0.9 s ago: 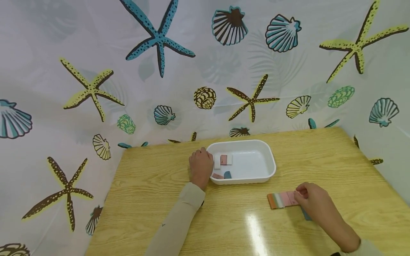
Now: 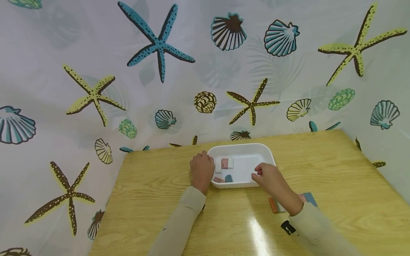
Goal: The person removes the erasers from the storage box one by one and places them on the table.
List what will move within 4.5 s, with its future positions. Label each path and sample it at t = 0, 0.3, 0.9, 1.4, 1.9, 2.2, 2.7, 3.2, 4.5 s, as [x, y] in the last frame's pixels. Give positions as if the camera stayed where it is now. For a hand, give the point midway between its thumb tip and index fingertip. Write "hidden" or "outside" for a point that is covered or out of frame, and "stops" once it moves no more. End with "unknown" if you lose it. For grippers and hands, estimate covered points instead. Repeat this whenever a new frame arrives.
white eraser: [231, 163] [231, 163] [231, 163] [231, 163] [231, 162] [231, 161] [231, 161] [234, 160] [264, 179]
right hand: [253, 171] [244, 172] [236, 169] [233, 167] [230, 165] [230, 165] [230, 164] [235, 160] [265, 181]

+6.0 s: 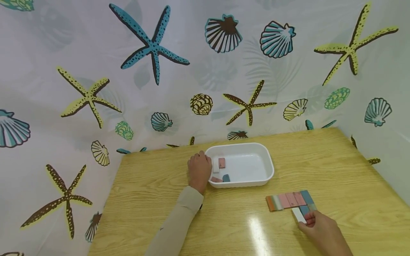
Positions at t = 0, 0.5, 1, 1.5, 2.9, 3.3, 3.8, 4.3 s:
white eraser: [299, 215] [298, 226] [297, 226] [296, 224] hidden hidden hidden hidden
right hand: [298, 217] [298, 227] [297, 227] [297, 226] [249, 184] [236, 177] [226, 178] [218, 180]

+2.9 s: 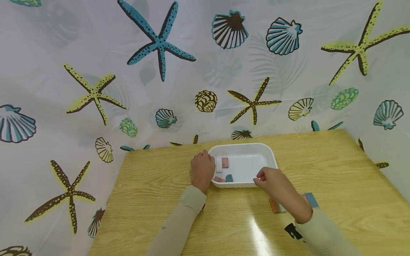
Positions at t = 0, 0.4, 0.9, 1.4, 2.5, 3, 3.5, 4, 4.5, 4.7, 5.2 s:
pink eraser: [219, 179] [219, 179] [219, 179] [219, 179] [220, 178] [224, 170] [239, 171] [258, 178] [274, 192] [282, 199] [292, 211]
right hand: [255, 178] [242, 172] [231, 174] [223, 176] [220, 177] [226, 171] [239, 170] [257, 176] [271, 187] [278, 194] [290, 209]

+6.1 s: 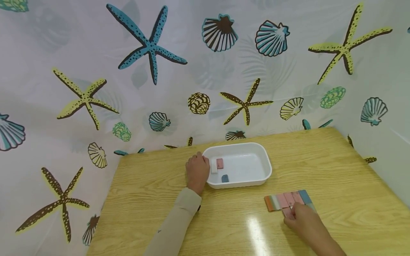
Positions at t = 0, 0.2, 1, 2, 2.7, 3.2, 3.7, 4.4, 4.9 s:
right hand: [287, 215] [287, 214] [282, 206] [243, 171] [230, 167] [226, 166] [221, 165] stops

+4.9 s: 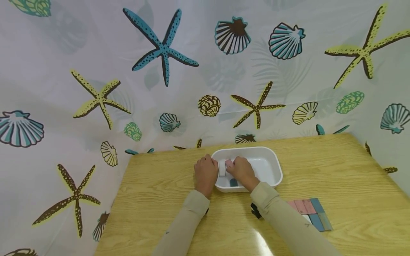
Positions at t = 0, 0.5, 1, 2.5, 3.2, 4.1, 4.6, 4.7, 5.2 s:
pink eraser: [229, 165] [235, 164] [241, 166] [282, 198] [293, 219] [291, 225] stops
right hand: [231, 167] [235, 164] [243, 167] [281, 199] [293, 222] [290, 225] stops

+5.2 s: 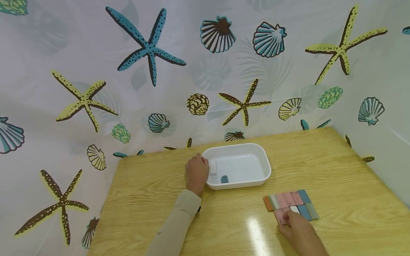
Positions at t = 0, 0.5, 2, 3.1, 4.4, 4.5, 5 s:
blue eraser: [224, 179] [224, 179] [224, 179] [223, 179] [228, 172] [230, 173] [240, 179]
right hand: [278, 219] [266, 202] [230, 177] [225, 177] [230, 172] [232, 173] [240, 179]

